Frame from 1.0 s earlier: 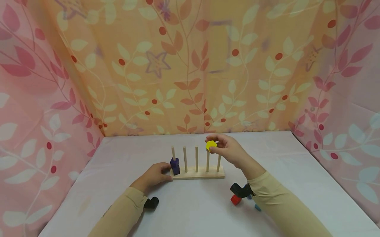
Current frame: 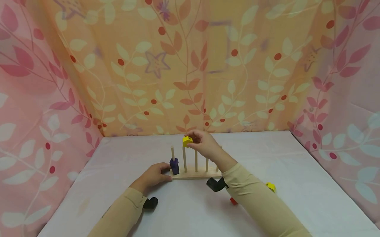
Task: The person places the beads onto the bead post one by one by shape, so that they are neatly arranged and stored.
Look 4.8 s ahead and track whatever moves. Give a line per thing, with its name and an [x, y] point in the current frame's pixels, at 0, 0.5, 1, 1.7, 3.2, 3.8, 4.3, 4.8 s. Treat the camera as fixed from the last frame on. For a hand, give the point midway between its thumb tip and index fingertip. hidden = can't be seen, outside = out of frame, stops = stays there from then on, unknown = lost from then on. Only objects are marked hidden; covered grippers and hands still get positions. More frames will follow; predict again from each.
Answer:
yellow hexagonal bead: [188, 142] [185, 142] [184, 146] [184, 151] [185, 161] [185, 167] stops
right hand: [184, 141] [182, 142] [181, 144] [182, 152] [186, 161] [187, 168] [188, 169] [190, 166]

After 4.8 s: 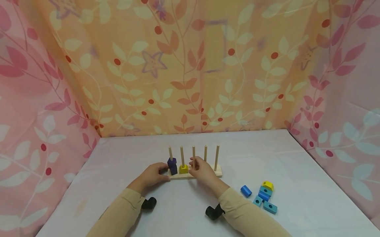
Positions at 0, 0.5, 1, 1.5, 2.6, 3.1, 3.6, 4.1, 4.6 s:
red hexagonal bead: [233, 196] [233, 196] [233, 196] [233, 196] [231, 194] [225, 184] [214, 166] [199, 148] [186, 141]
right hand: [188, 166] [196, 165] [212, 171] [227, 185] [230, 199] [225, 187] [212, 167] [198, 150] [185, 143]

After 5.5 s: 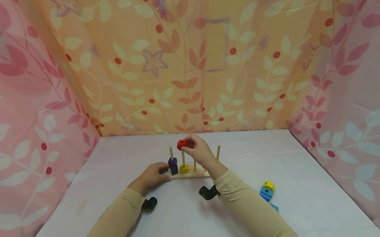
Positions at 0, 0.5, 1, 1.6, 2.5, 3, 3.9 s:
red hexagonal bead: [182, 145] [182, 148] [182, 153] [183, 161] stops
right hand: [181, 146] [182, 146] [184, 152] [185, 161] [187, 162] [195, 163] [248, 161]

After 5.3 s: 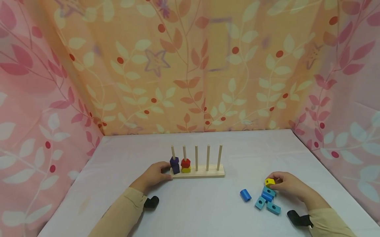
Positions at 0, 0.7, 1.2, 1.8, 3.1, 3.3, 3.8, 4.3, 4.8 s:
yellow hexagonal bead: [270, 182] [264, 170] [238, 157] [208, 149] [184, 141] [184, 141] [184, 146] [184, 151] [185, 158]
right hand: [268, 186] [261, 172] [235, 159] [206, 151] [182, 142] [181, 142] [183, 145] [185, 150] [186, 157]

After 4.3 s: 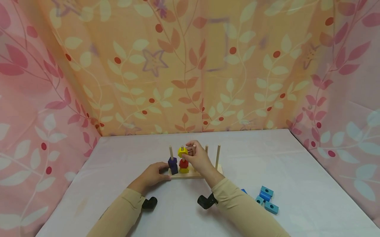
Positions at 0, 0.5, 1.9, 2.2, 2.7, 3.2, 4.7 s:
blue cylindrical bead: [243, 191] [243, 191] [243, 191] [243, 191] [243, 191] [244, 195] [221, 157]
right hand: [183, 151] [184, 158] [211, 165] [225, 170] [239, 183] [242, 194] [218, 158]

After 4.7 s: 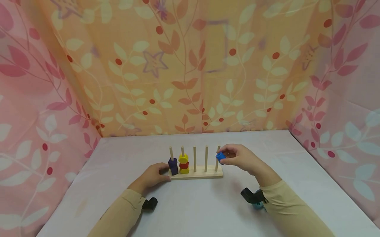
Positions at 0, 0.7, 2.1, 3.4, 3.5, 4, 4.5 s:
blue cylindrical bead: [220, 157] [199, 140] [195, 145] [195, 163] [195, 163] [195, 168] [195, 168]
right hand: [218, 159] [197, 142] [194, 144] [195, 165] [195, 166] [197, 168] [201, 163]

